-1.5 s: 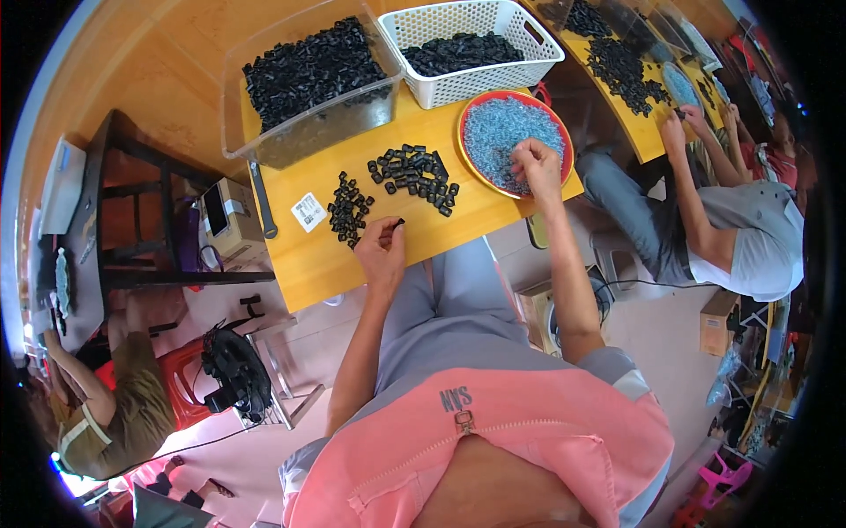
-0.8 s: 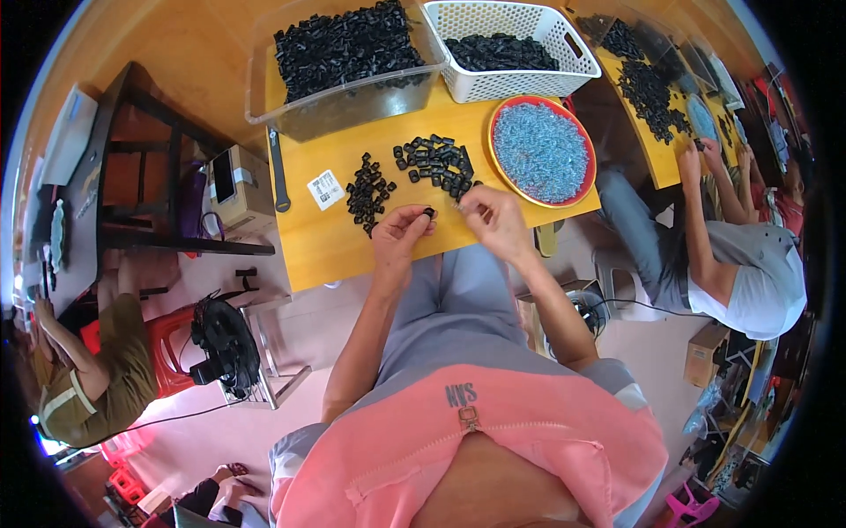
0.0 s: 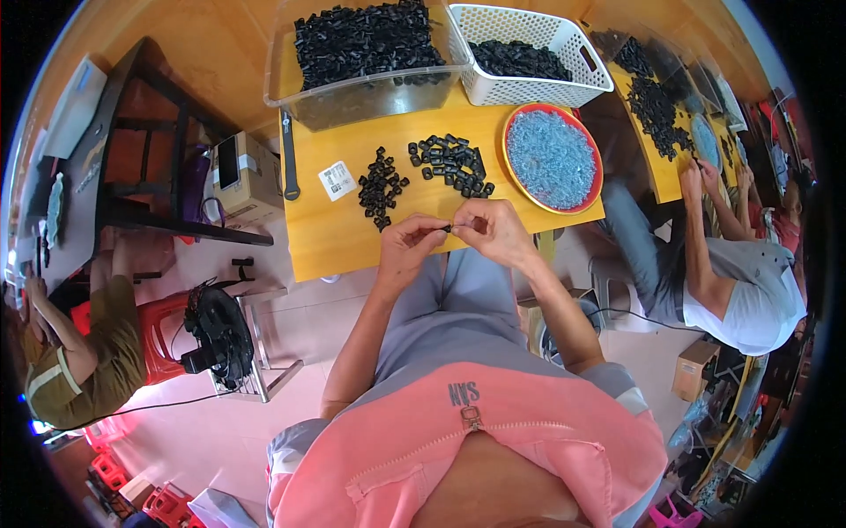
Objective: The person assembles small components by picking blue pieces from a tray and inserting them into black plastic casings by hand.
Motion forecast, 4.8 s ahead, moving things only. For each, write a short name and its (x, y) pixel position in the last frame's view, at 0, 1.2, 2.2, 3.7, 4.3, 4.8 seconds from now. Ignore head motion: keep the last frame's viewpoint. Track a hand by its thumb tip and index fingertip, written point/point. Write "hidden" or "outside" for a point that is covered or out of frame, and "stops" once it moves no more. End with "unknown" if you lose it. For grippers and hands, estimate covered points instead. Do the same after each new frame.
black plastic casing: (447, 228) (415, 222) (436, 229) (440, 217) stops
small black plastic cap: hidden (435, 206) (439, 225) hidden hidden hidden
left hand: (441, 233)/(446, 223) (408, 226)/(412, 215) (431, 231)/(432, 224) (435, 219)/(435, 216) stops
right hand: (459, 230)/(461, 228) (439, 206)/(431, 200) (447, 227)/(447, 223) (441, 227)/(443, 209) stops

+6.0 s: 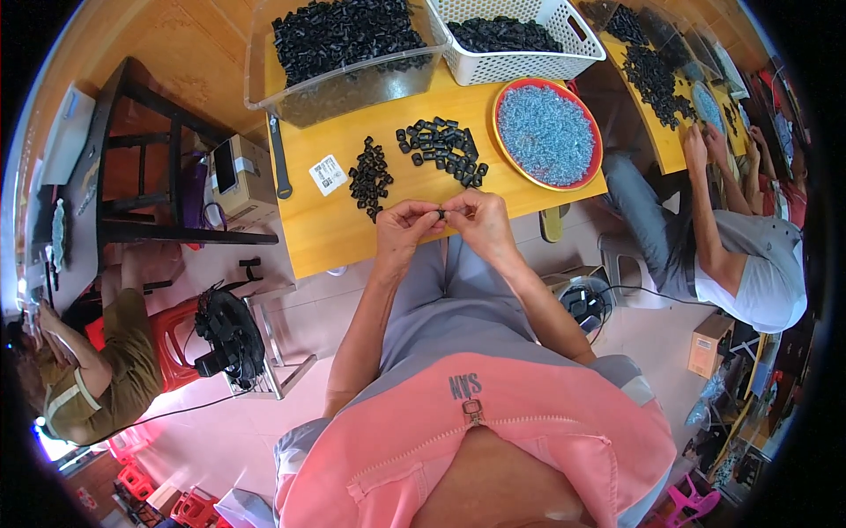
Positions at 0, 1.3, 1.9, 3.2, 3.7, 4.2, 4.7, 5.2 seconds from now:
black plastic casing: (440, 214) (438, 206) (440, 214) (439, 204) (440, 202) (456, 171) hidden hidden
right hand: (451, 213)/(447, 207) (445, 209)/(439, 193) (447, 215)/(443, 210) (437, 212)/(440, 190) (444, 209)/(447, 185) (463, 173)/(466, 155) (545, 58)/(540, 45) (546, 141)/(545, 130)

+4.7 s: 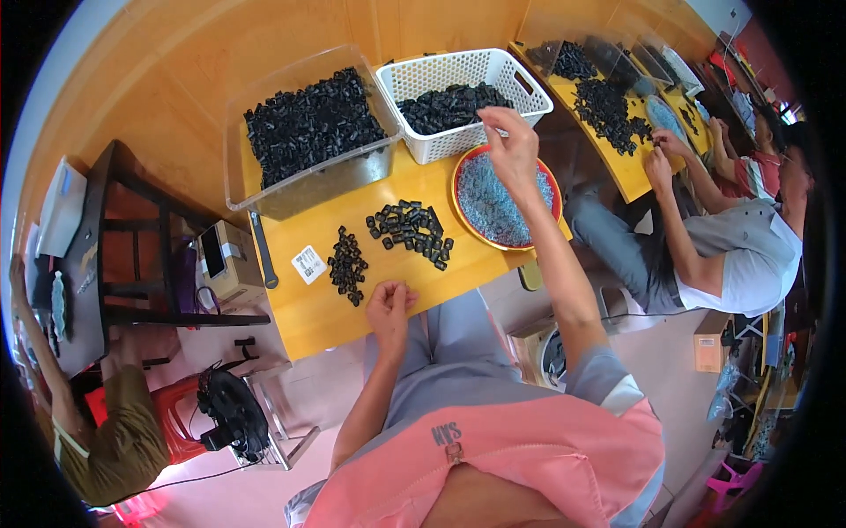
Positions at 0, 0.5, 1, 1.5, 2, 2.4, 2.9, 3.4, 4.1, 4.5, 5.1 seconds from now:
black plastic casing: hidden hidden hidden hidden (385, 240) (387, 250) (419, 277) (421, 283) (386, 302) stops
small blue piece: hidden hidden (508, 183) hidden hidden hidden (424, 273) (426, 282) hidden hidden hidden
left hand: (401, 285)/(404, 286) (400, 285)/(402, 285) (402, 285)/(403, 284) (361, 287)/(364, 283) (392, 248)/(383, 240) (394, 253)/(387, 250) (425, 280)/(419, 273) (426, 288)/(422, 278) (391, 307)/(386, 299) stops
right hand: (490, 125)/(484, 113) (505, 202)/(502, 191) (511, 189)/(507, 185) (471, 246)/(464, 247) (442, 288)/(437, 288) (448, 289)/(443, 288) (431, 270)/(427, 268) (429, 279)/(434, 278) (384, 264)/(383, 258) (370, 257)/(369, 253) (393, 275)/(386, 267)

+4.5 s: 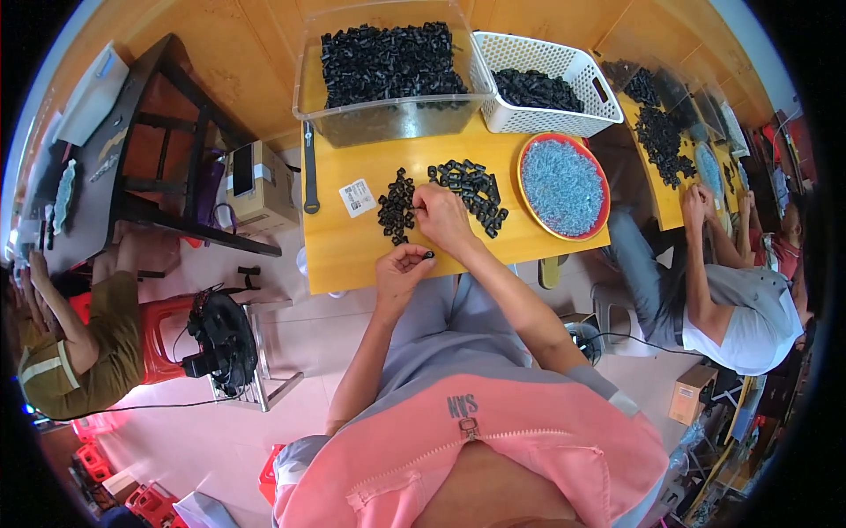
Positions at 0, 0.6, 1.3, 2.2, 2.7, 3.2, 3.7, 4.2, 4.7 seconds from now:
black plastic casing: (428, 255) (426, 252) (447, 236) (455, 242) (459, 245) (461, 237) (463, 238) (469, 237) (514, 159)
left hand: (431, 262)/(427, 252) (429, 258)/(425, 251) (444, 242)/(445, 228) (451, 245)/(450, 236) (456, 247)/(456, 240) (460, 241)/(459, 236) (460, 238)/(458, 235) (459, 237)/(461, 237) (450, 231)/(453, 233)
right hand: (422, 208)/(422, 203) (441, 231)/(436, 222) (466, 235)/(463, 225) (467, 238)/(468, 237) (466, 242)/(469, 244) (468, 236)/(470, 232) (463, 246)/(469, 232) (472, 244)/(473, 226) (513, 167)/(521, 147)

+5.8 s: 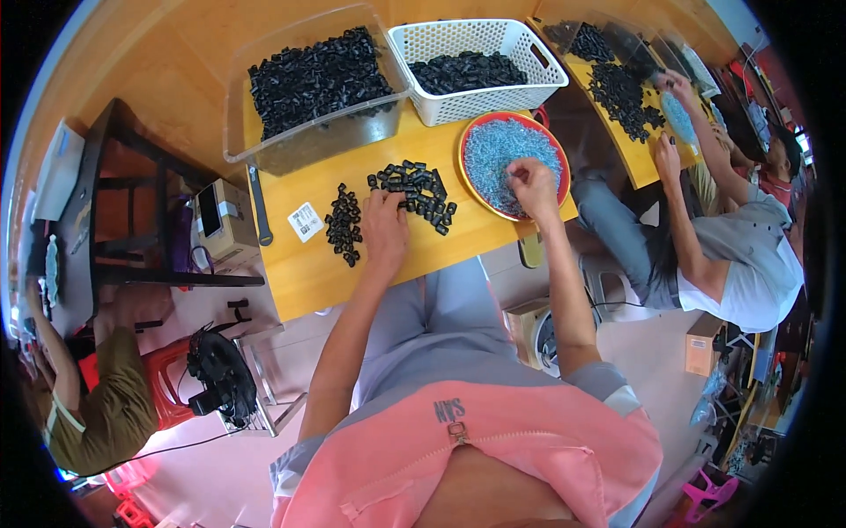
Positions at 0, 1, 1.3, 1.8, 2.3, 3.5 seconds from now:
black plastic casing: hidden (422, 236) (424, 241) (404, 252) (406, 257) (413, 251)
small black plastic cap: hidden hidden hidden hidden (347, 183) (417, 247)
left hand: (400, 211)/(401, 196) (419, 241)/(419, 230) (424, 248)/(424, 238) (401, 257)/(402, 247) (403, 262)/(406, 253) (408, 257)/(409, 244)
right hand: (513, 178)/(512, 170) (429, 234)/(427, 230) (428, 239)/(431, 236) (366, 186)/(363, 184) (357, 181)/(352, 179) (424, 247)/(421, 242)

